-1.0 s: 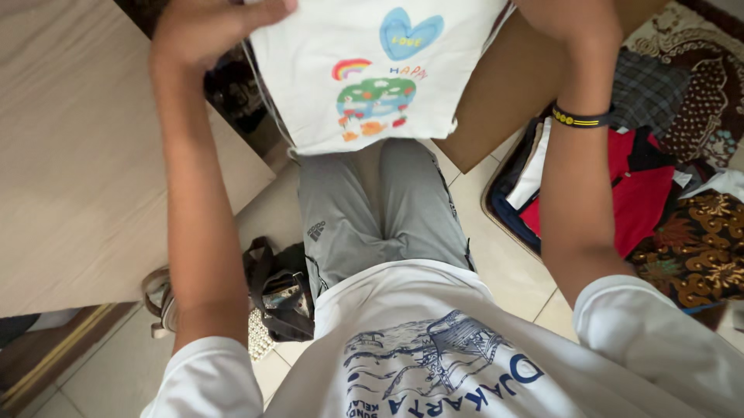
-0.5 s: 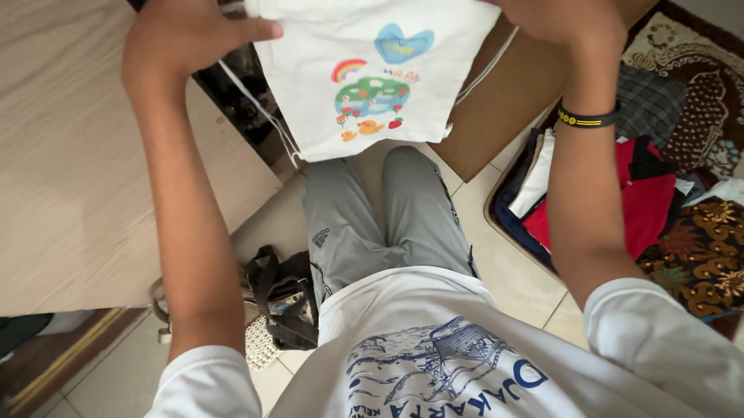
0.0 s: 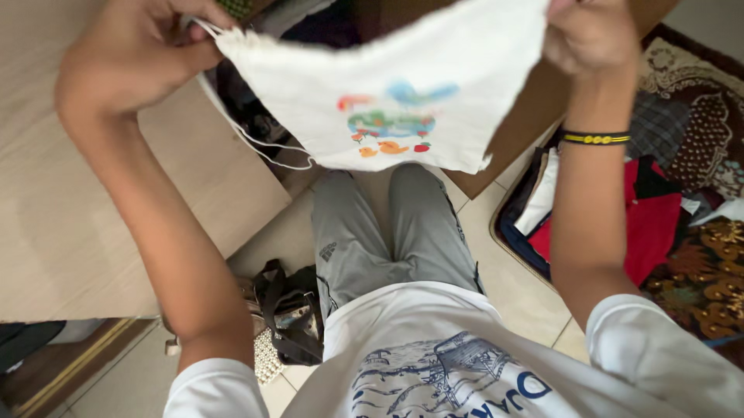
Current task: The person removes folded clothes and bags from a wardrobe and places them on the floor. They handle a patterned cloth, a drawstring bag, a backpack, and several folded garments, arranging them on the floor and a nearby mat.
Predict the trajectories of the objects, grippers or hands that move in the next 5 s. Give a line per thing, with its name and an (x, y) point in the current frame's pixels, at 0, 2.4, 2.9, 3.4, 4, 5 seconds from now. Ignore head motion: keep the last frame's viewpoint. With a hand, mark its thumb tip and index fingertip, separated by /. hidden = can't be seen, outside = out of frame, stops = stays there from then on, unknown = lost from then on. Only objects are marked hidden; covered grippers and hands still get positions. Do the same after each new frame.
white drawstring bag with colorful print: (389, 95) (447, 100) (450, 129) (379, 198) (379, 190) (406, 208)
left hand: (221, 52)/(231, 34) (452, 48)/(449, 6) (396, 114)/(388, 102) (335, 202)/(326, 189) (321, 216)/(314, 198) (398, 217)/(380, 199)
right hand: outside (507, 31)/(494, 45) unknown

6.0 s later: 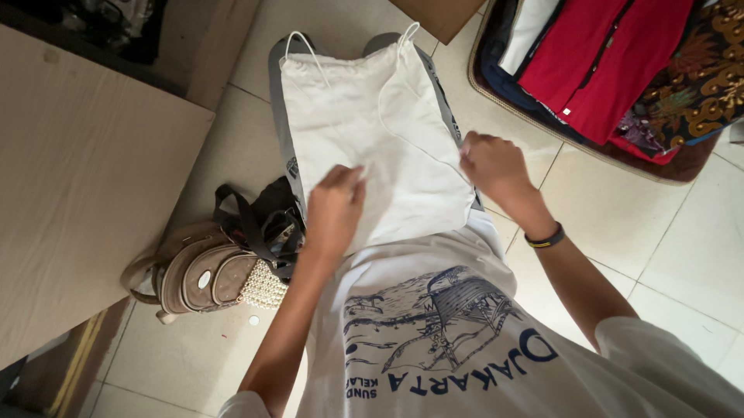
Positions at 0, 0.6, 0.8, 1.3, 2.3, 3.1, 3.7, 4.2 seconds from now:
white drawstring bag with colorful print: (374, 142) (372, 139) (373, 141) (372, 145) (351, 102) (359, 102) (359, 118) (361, 125)
left hand: (359, 183)/(362, 168) (381, 182)/(388, 166) (372, 186)/(384, 157) (300, 236)/(336, 218) (271, 96)/(268, 95) (275, 93)/(280, 94) (317, 91)/(308, 65) (303, 106)/(296, 104)
right hand: (459, 158)/(465, 151) (422, 169)/(419, 161) (405, 190)/(390, 185) (471, 204)/(456, 199) (413, 44)/(420, 46) (407, 60)/(415, 58) (395, 67)/(399, 42) (401, 69)/(404, 52)

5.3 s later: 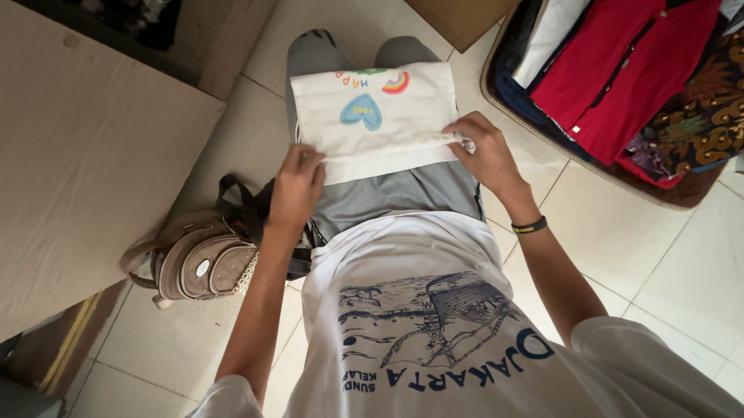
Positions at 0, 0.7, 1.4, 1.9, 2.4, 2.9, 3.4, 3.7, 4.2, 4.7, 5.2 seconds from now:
white drawstring bag with colorful print: (374, 121) (374, 125) (372, 116) (373, 115) (372, 113) (372, 114) (375, 120) (356, 126) (319, 139) (302, 161) (252, 248)
left hand: (323, 167)/(323, 155) (317, 176)/(306, 171) (316, 179)/(302, 168) (325, 168)/(331, 162) (316, 178)/(317, 177) (321, 178)/(322, 174) (323, 148)/(319, 141) (329, 163)/(308, 137) (321, 167)/(299, 146) (301, 186)/(283, 170) (262, 279)/(233, 269)
right hand: (452, 147)/(445, 132) (452, 154)/(446, 145) (346, 169)/(348, 165) (349, 168)/(347, 163) (352, 163)/(351, 160) (358, 176)/(357, 171) (436, 128)/(444, 120) (399, 136)/(403, 87) (352, 153)/(339, 133) (354, 161)/(343, 140) (276, 237)/(268, 230)

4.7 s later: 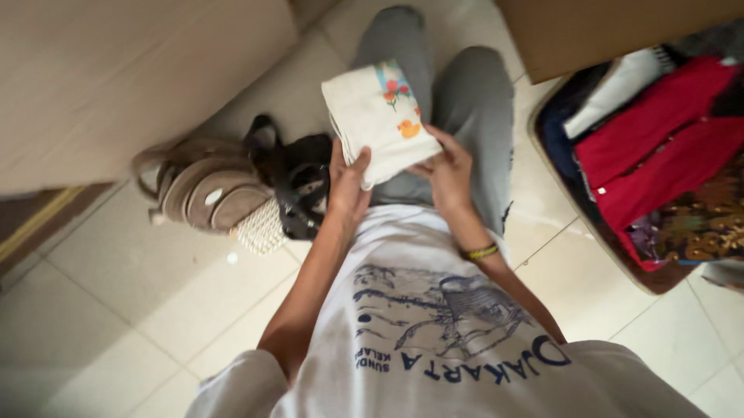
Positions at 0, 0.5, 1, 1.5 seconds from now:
white drawstring bag with colorful print: (379, 123) (296, 185) (242, 291) (251, 301)
left hand: (369, 146)/(354, 123) (294, 219)/(266, 197) (270, 309)/(248, 309) (281, 277)/(244, 281)
right hand: (430, 145)/(427, 120) (327, 185)/(318, 174) (269, 274)/(269, 262) (272, 260)/(272, 255)

